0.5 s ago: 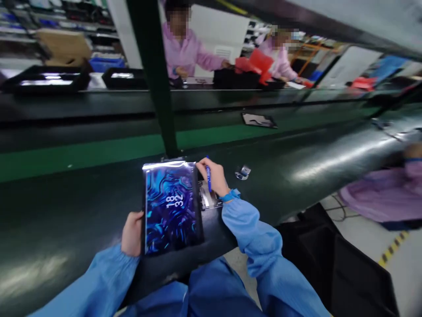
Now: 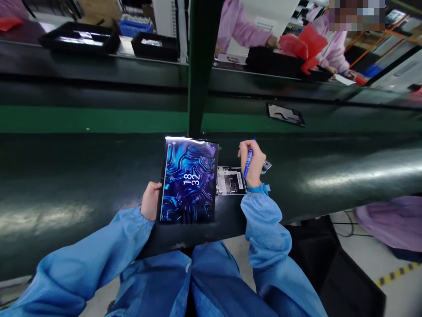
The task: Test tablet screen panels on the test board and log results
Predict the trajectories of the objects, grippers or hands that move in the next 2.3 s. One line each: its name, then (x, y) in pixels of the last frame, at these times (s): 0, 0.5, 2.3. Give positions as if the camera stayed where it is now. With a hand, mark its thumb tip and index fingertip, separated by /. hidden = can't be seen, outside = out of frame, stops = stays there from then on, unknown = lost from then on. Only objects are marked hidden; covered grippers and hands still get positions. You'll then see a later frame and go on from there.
blue pen: (249, 161) (220, 207) (231, 178)
right hand: (241, 143)/(239, 150) (208, 194)/(201, 193) (225, 158)/(224, 154)

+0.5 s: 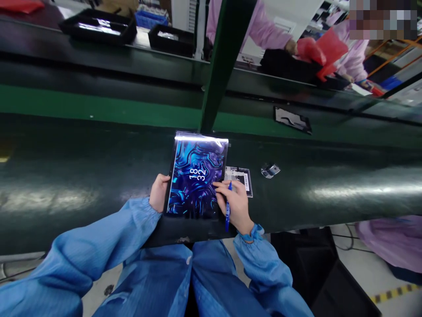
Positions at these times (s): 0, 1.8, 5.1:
tablet screen panel: (197, 177) (200, 182) (198, 167)
blue pen: (228, 207) (242, 180) (237, 172)
right hand: (217, 194)/(210, 191) (237, 159)/(236, 156) (228, 159)/(232, 144)

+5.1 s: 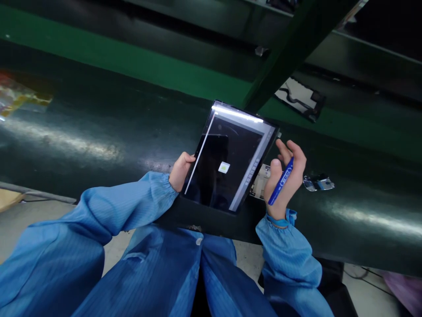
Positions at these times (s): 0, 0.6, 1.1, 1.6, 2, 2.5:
blue pen: (282, 181) (278, 182) (268, 187) (270, 189) (272, 190) (264, 193)
left hand: (193, 158)/(206, 151) (192, 159)/(207, 149) (196, 164)/(197, 167) (196, 165)/(196, 168) (195, 164)/(199, 166) (196, 164)/(202, 167)
right hand: (274, 161)/(288, 143) (266, 160)/(275, 142) (252, 171)/(263, 159) (253, 173)/(262, 163) (256, 174)/(264, 165) (248, 177)/(252, 168)

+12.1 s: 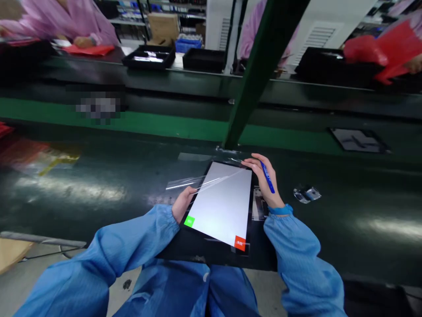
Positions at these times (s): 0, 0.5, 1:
blue pen: (267, 177) (266, 178) (247, 202)
right hand: (252, 162)/(252, 156) (251, 166)/(249, 158) (225, 201)/(227, 175)

